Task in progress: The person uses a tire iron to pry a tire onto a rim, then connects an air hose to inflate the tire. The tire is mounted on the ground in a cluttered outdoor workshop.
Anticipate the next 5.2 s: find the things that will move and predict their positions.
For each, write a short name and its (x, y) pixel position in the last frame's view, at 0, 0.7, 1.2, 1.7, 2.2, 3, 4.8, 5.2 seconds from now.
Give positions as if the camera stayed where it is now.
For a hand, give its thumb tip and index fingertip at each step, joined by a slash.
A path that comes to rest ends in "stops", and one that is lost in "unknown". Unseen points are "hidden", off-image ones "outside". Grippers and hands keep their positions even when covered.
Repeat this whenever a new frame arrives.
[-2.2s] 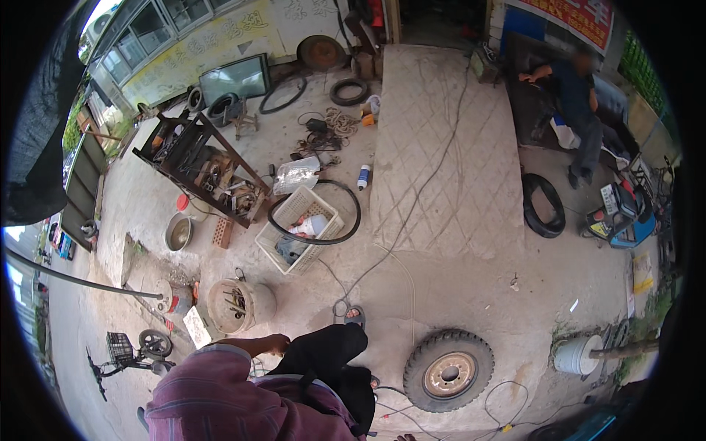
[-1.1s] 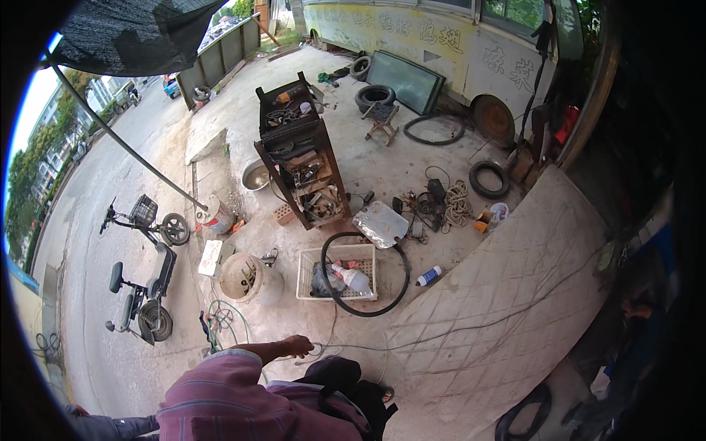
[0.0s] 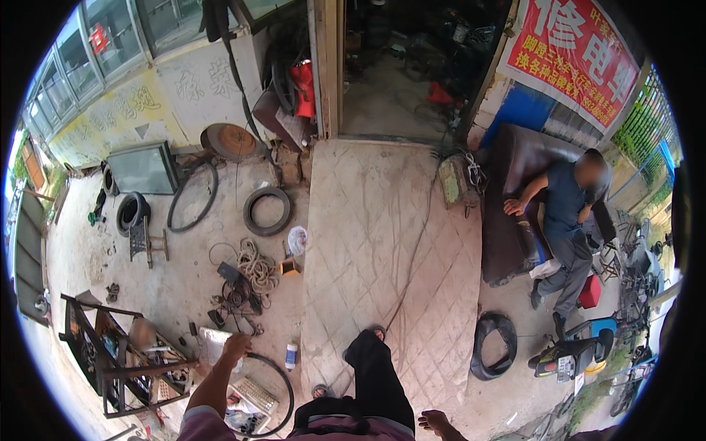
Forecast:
long black tire iron: hidden hidden hidden hidden (481, 115) (481, 115) (473, 115) (460, 64)
left hand: (247, 340)/(248, 342) (274, 305)/(274, 313) (297, 138)/(298, 142) (325, 124)/(322, 132) (350, 83)/(351, 86) (358, 49)/(358, 51) (420, 59)/(420, 62) (415, 57)/(414, 59)
right hand: (422, 414)/(420, 415) (446, 274)/(443, 278) (462, 233)/(460, 238) (468, 162)/(464, 167) (472, 131)/(469, 137) (449, 75)/(446, 81) (457, 117)/(460, 123) (436, 71)/(435, 70)

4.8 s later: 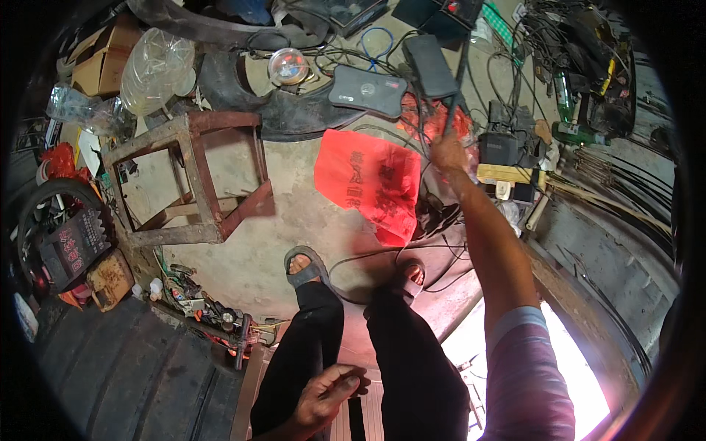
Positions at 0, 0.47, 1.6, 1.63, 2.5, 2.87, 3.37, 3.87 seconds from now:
long black tire iron: (458, 83) (523, 305) outside outside (463, 436) (432, 430) (487, 421) (503, 400)
left hand: (353, 379)/(364, 373) (339, 390)/(344, 384) outside outside (564, 359)/(560, 354) (559, 365)/(555, 361) (558, 358)/(558, 352) (569, 342)/(568, 340)
right hand: (438, 136)/(451, 137) (439, 353)/(437, 358) outside outside (435, 427)/(431, 427) (404, 426)/(404, 419) (454, 423)/(454, 418) (473, 404)/(472, 403)

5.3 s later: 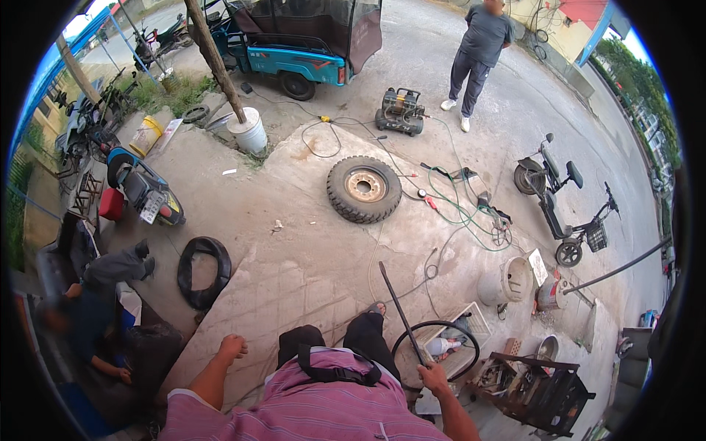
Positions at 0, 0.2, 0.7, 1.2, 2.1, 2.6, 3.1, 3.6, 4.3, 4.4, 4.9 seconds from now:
long black tire iron: (402, 313) (410, 278) (409, 209) (391, 191) (389, 196) (396, 196) (401, 197) (394, 186) (388, 168) (385, 166) (386, 202)
left hand: (245, 339)/(247, 342) (283, 315)/(283, 318) (304, 261)/(302, 267) (342, 203)/(331, 206) (344, 200)/(325, 195) (364, 212)/(361, 210) (363, 207)/(358, 210) (363, 206)/(359, 211) (358, 202)/(355, 200) (359, 206)/(355, 204) (358, 216)/(356, 220)
right hand: (420, 369)/(422, 374) (436, 323)/(439, 328) (440, 228)/(444, 233) (422, 196)/(426, 199) (420, 195)/(422, 196) (427, 191)/(429, 192) (432, 188)/(434, 189) (417, 169)/(420, 169) (407, 158)/(409, 163) (402, 158)/(404, 166) (409, 206)/(412, 210)

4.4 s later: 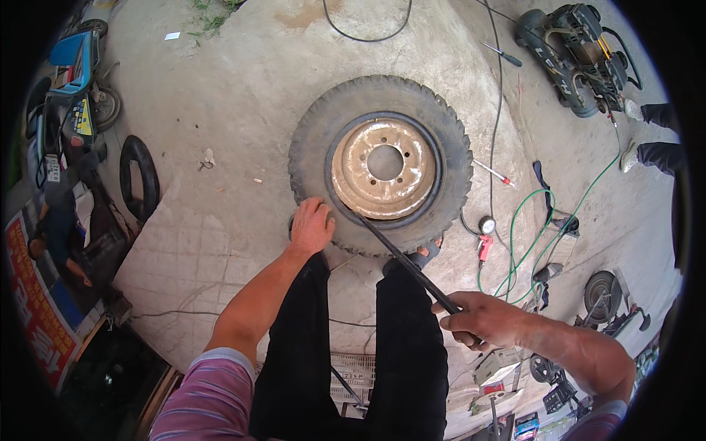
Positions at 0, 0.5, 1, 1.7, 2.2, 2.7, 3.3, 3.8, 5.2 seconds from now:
long black tire iron: (405, 261) (362, 292) (367, 295) (369, 292) (330, 316) (370, 348) (448, 288) (415, 300) (373, 216)
left hand: (332, 221)/(329, 210) (304, 260)/(302, 255) (209, 286)/(209, 283) (227, 284)/(228, 281) (242, 277)/(244, 276) (228, 272)/(234, 270) (182, 309)/(188, 307) (193, 246)/(201, 244) (370, 179)/(370, 186)
right hand: (445, 324)/(439, 318) (362, 370)/(371, 362) (371, 358)/(374, 353) (365, 355)/(367, 358) (330, 405)/(330, 399) (348, 427)/(349, 419) (416, 380)/(414, 371) (399, 387)/(397, 379) (395, 314)/(385, 323)

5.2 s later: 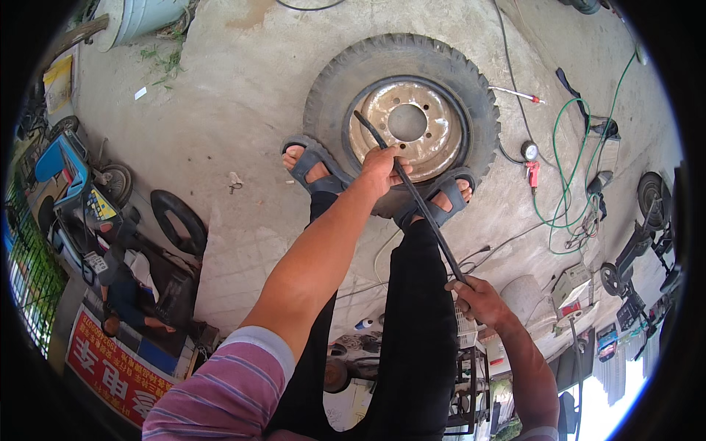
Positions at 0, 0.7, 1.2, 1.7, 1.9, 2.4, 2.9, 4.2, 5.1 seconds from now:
long black tire iron: (411, 190) (418, 168) (422, 156) (419, 162) (408, 186) (302, 181) (283, 138) (283, 119) (272, 158)
left hand: (397, 150)/(399, 155) (404, 142)/(401, 146) (398, 133)/(399, 137) (388, 129)/(389, 133) (375, 135)/(379, 141) (318, 192)/(323, 191) (231, 174)/(227, 170) (234, 135)/(230, 130) (256, 171)/(248, 191)
right hand: (457, 285)/(450, 292) (472, 232)/(483, 244) (483, 208)/(493, 215) (477, 220)/(486, 227) (454, 253)/(450, 275) (259, 243)/(250, 261) (190, 222)/(190, 232) (361, 281)/(337, 274) (297, 165)/(282, 174)

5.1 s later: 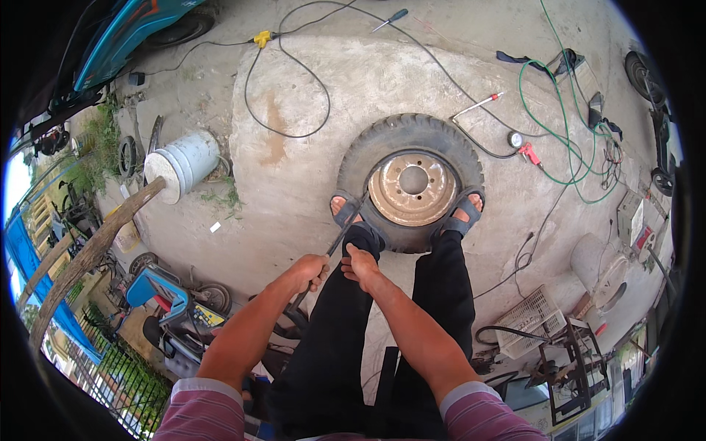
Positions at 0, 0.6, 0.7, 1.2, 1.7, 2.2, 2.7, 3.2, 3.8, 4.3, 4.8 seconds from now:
long black tire iron: (333, 246) (332, 259) (354, 244) (402, 212) (407, 202) (404, 193) (409, 225) (487, 236) (523, 190) (525, 159) (533, 177)
left hand: (327, 257)/(326, 269) (301, 335)/(295, 336) (305, 309)/(296, 300) (361, 241)/(351, 251) (367, 222)/(360, 227) (361, 205)/(349, 210) (402, 236)/(401, 248) (501, 249)/(502, 259) (522, 242)/(518, 254) (459, 276)/(457, 285) (442, 277)/(442, 286)
right hand: (350, 244)/(344, 253) (323, 267)/(309, 281) (343, 250)/(329, 260) (391, 218)/(384, 223) (390, 209)/(384, 212) (393, 191)/(383, 198) (421, 206)/(413, 215) (511, 258)/(507, 258) (579, 210)/(584, 208) (544, 155)/(542, 156) (572, 177)/(568, 173)

